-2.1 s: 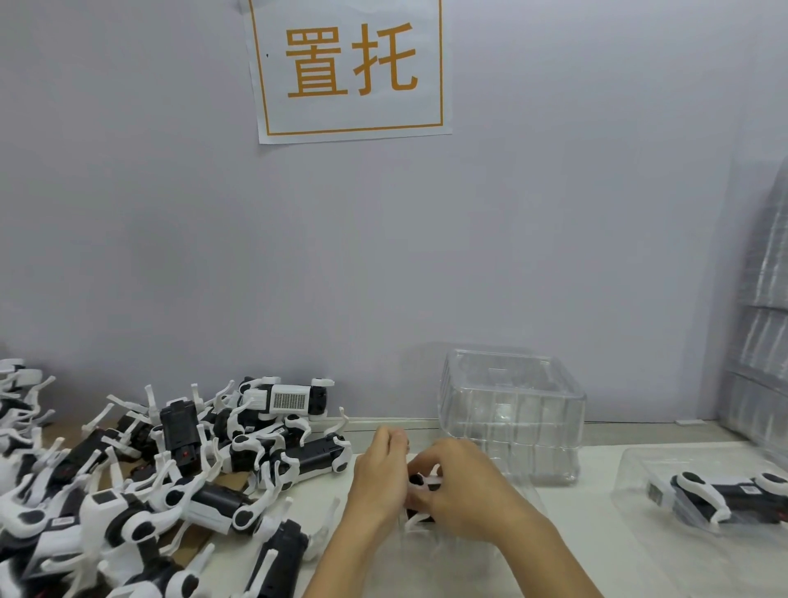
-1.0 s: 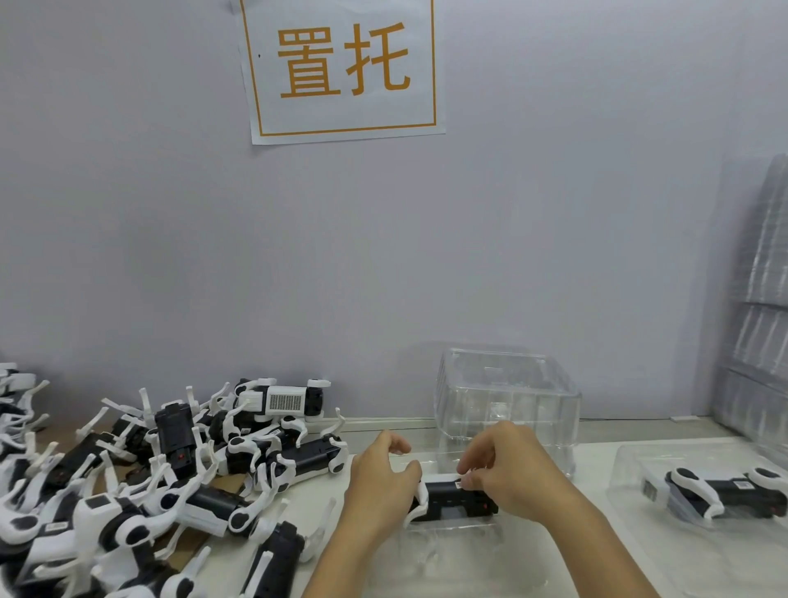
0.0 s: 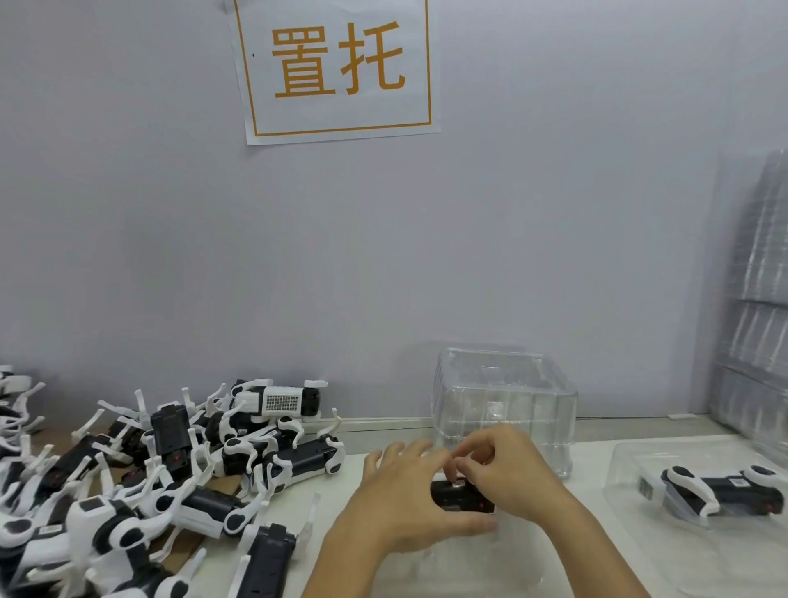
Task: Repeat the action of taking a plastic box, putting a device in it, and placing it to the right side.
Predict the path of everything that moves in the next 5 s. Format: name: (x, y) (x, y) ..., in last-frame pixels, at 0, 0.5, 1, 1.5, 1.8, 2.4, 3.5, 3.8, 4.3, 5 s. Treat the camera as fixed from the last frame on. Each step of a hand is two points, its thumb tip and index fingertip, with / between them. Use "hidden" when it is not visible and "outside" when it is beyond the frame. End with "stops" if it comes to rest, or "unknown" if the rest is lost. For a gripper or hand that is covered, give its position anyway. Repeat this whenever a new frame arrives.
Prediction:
black and white robot dog toy: (448, 494) (447, 498) (452, 430) (454, 411) (448, 406) (433, 396) (369, 378) (371, 377) (422, 428) (475, 499)
clear plastic tray: (453, 525) (452, 529) (466, 432) (466, 422) (460, 418) (443, 407) (361, 385) (362, 387) (420, 439) (481, 525)
left hand: (491, 521)/(455, 484) (479, 554)/(457, 480) (476, 488)/(453, 416) (479, 484)/(455, 416) (472, 477)/(448, 414) (469, 458)/(437, 395) (322, 379)/(380, 374) (322, 380)/(385, 381) (420, 438)/(411, 421) (443, 421)/(442, 423)
right hand: (453, 460)/(446, 463) (455, 446)/(445, 451) (539, 379)/(516, 377) (530, 396)/(513, 377) (507, 375)/(496, 361) (527, 360)/(506, 347) (383, 395)/(386, 360) (381, 414)/(385, 360) (520, 372)/(494, 371) (492, 393)/(465, 396)

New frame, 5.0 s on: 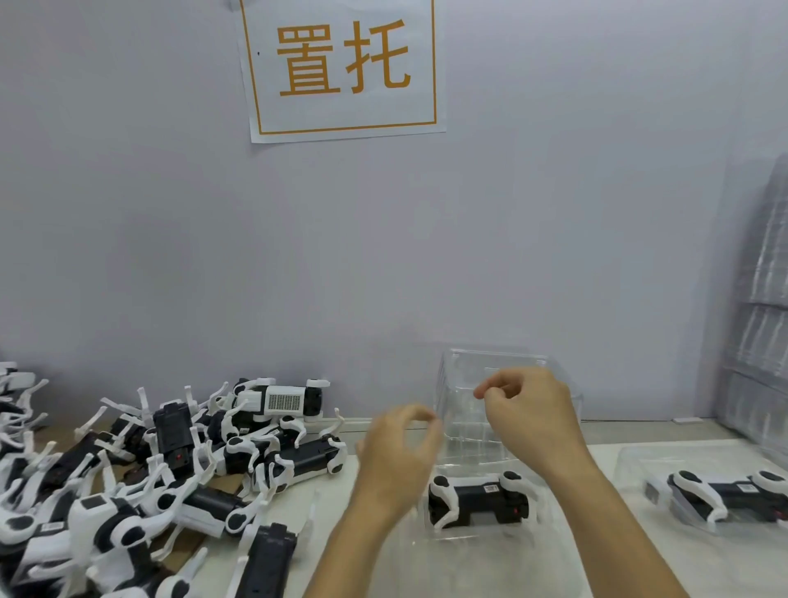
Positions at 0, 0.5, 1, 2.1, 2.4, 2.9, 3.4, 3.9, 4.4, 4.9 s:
black and white robot dog toy: (479, 502) (517, 499) (604, 492) (721, 488) stops
clear plastic tray: (485, 528) (527, 525) (609, 517) (707, 511) stops
clear plastic tray: hidden hidden hidden (508, 384) (470, 374) (414, 366) (343, 376) (334, 368) (412, 370) (455, 432)
clear plastic tray: hidden hidden hidden (508, 380) (470, 372) (414, 364) (343, 373) (334, 365) (414, 368) (456, 428)
clear plastic tray: (508, 385) (508, 385) (508, 385) (507, 377) (471, 368) (416, 362) (531, 322) (502, 383) (504, 385) (507, 387)
black and white robot dog toy: (728, 497) (728, 497) (756, 494) hidden hidden hidden hidden hidden hidden hidden
clear plastic tray: (714, 519) (714, 519) (735, 511) hidden hidden hidden hidden hidden hidden hidden
left hand: (447, 422)/(445, 424) (355, 433)/(375, 460) (367, 446)/(379, 454) (400, 441)/(408, 445) (431, 410)/(435, 414) (439, 399)/(439, 395) (318, 384)/(323, 380) (303, 378)/(310, 372) (418, 443)/(412, 414) (353, 403)/(377, 422)
right hand: (497, 395)/(469, 397) (367, 475)/(358, 455) (465, 454)/(458, 454) (500, 412)/(492, 392) (491, 377)/(482, 366) (463, 367)/(460, 363) (552, 355)/(551, 342) (501, 406)/(483, 373) (476, 377)/(464, 359) (505, 411)/(487, 381)

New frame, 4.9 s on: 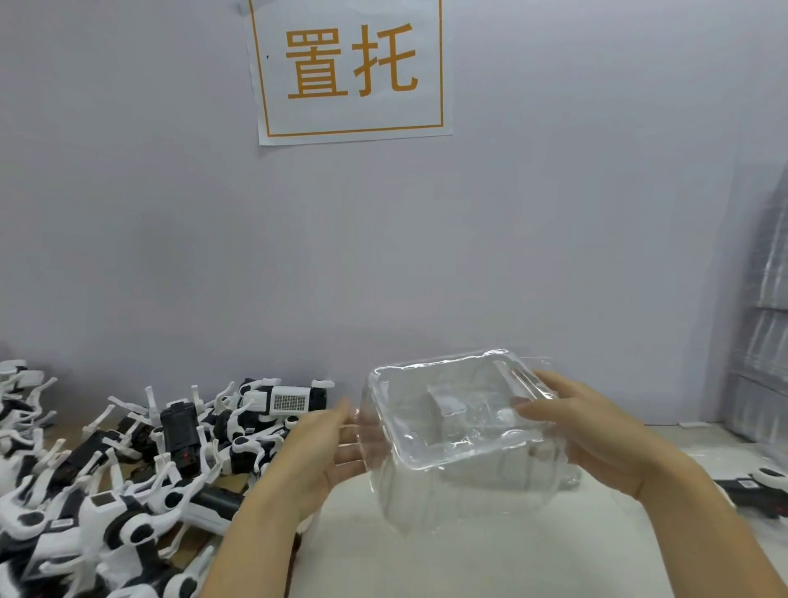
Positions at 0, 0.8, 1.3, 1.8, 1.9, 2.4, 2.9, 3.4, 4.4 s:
clear plastic tray: (461, 434) (407, 359) (420, 374) (391, 383) (347, 368) (355, 377) (400, 510) (408, 511) (497, 545)
clear plastic tray: (462, 430) (416, 357) (429, 371) (448, 374) (467, 352) (562, 280) (518, 368) (428, 376) (368, 404)
left hand: (359, 404)/(382, 423) (400, 319)/(391, 335) (399, 336)/(407, 336) (372, 329)/(364, 341) (324, 317)/(325, 326) (273, 375)/(267, 375) (344, 429)/(339, 447) (351, 430)/(348, 441) (341, 472)/(325, 460)
right hand: (511, 413)/(493, 384) (421, 347)/(418, 355) (443, 339)/(429, 355) (484, 337)/(469, 340) (531, 333)/(515, 334) (634, 279)/(615, 273) (496, 386)/(490, 329) (489, 392)/(480, 402) (485, 490)/(474, 456)

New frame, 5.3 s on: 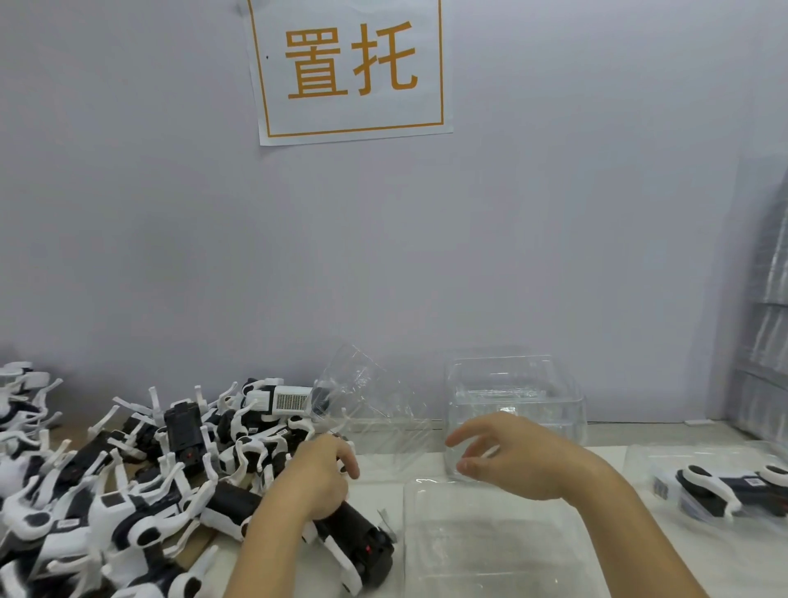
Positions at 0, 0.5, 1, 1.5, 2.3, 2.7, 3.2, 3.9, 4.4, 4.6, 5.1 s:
black and white robot dog toy: (348, 538) (377, 409) (495, 382) (497, 397) (442, 486) (443, 485) (445, 485) (496, 414) (481, 417) (485, 403) (466, 408)
clear plastic tray: (502, 545) (502, 545) (502, 545) (464, 542) (460, 533) (461, 533) (466, 532) (483, 531) (448, 534) (399, 524) (423, 546)
left hand: (342, 485)/(360, 475) (358, 388)/(355, 375) (407, 410)/(406, 406) (403, 478)/(415, 464) (407, 455)/(422, 469) (408, 455)/(420, 459) (418, 457)/(423, 465) (426, 481)/(425, 466) (414, 492)/(440, 454) (344, 475)/(385, 429) (379, 441)/(375, 434)
right hand: (452, 456)/(441, 439) (384, 422)/(386, 390) (492, 371)/(485, 368) (499, 404)/(485, 380) (443, 496)/(426, 469) (448, 495)/(428, 473) (456, 494)/(436, 475) (503, 425)/(485, 392) (486, 428)/(472, 396) (487, 414)/(478, 385) (468, 417)/(460, 388)

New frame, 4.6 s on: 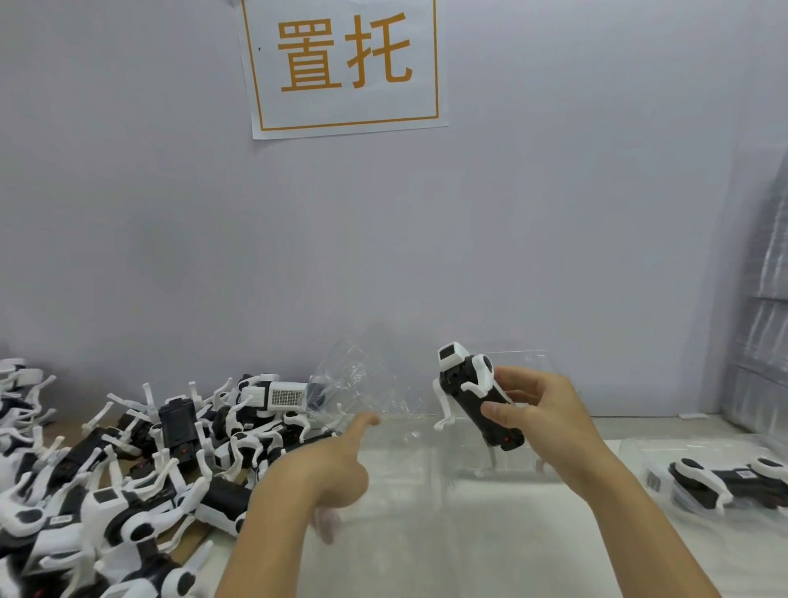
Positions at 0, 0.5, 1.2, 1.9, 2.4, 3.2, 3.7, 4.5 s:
black and white robot dog toy: (479, 397) (459, 402) (443, 447) (437, 491) (437, 493) (441, 495) (447, 489) (449, 494)
clear plastic tray: (394, 518) (417, 540) (458, 527) stops
left hand: (340, 470)/(380, 424) (375, 436)/(371, 429) (378, 453)/(392, 450) (385, 485)/(403, 453) (400, 476)/(406, 445) (438, 471)/(420, 472) (439, 483)/(422, 476) (440, 484)/(424, 473)
right hand: (482, 409)/(473, 379) (463, 412)/(455, 382) (458, 459)/(432, 445) (447, 492)/(426, 479) (448, 493)/(429, 473) (445, 496)/(421, 479) (486, 473)/(475, 455) (473, 464)/(468, 467)

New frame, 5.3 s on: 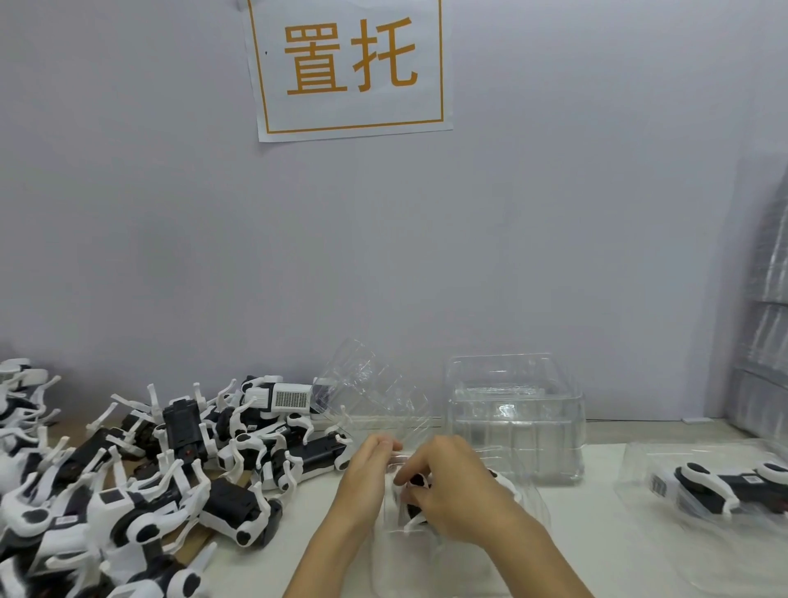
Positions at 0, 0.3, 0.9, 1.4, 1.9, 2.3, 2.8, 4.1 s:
black and white robot dog toy: (453, 499) (451, 498) (461, 494) (464, 494) (455, 371) (447, 372) (441, 370) (430, 411)
clear plastic tray: (458, 528) (457, 527) (465, 525) (468, 525) (463, 381) (455, 386) (448, 378) (425, 421)
left hand: (385, 441)/(404, 453) (391, 449)/(404, 451) (488, 517)/(473, 474) (471, 548)/(480, 473) (467, 444)/(464, 364) (458, 449)/(456, 376) (465, 431)/(448, 363) (419, 432)/(423, 397)
right hand: (400, 482)/(387, 473) (411, 481)/(398, 477) (495, 413)/(476, 409) (513, 400)/(493, 394) (542, 349)/(514, 338) (493, 369)/(506, 335) (533, 351)/(526, 324) (540, 346)/(523, 337)

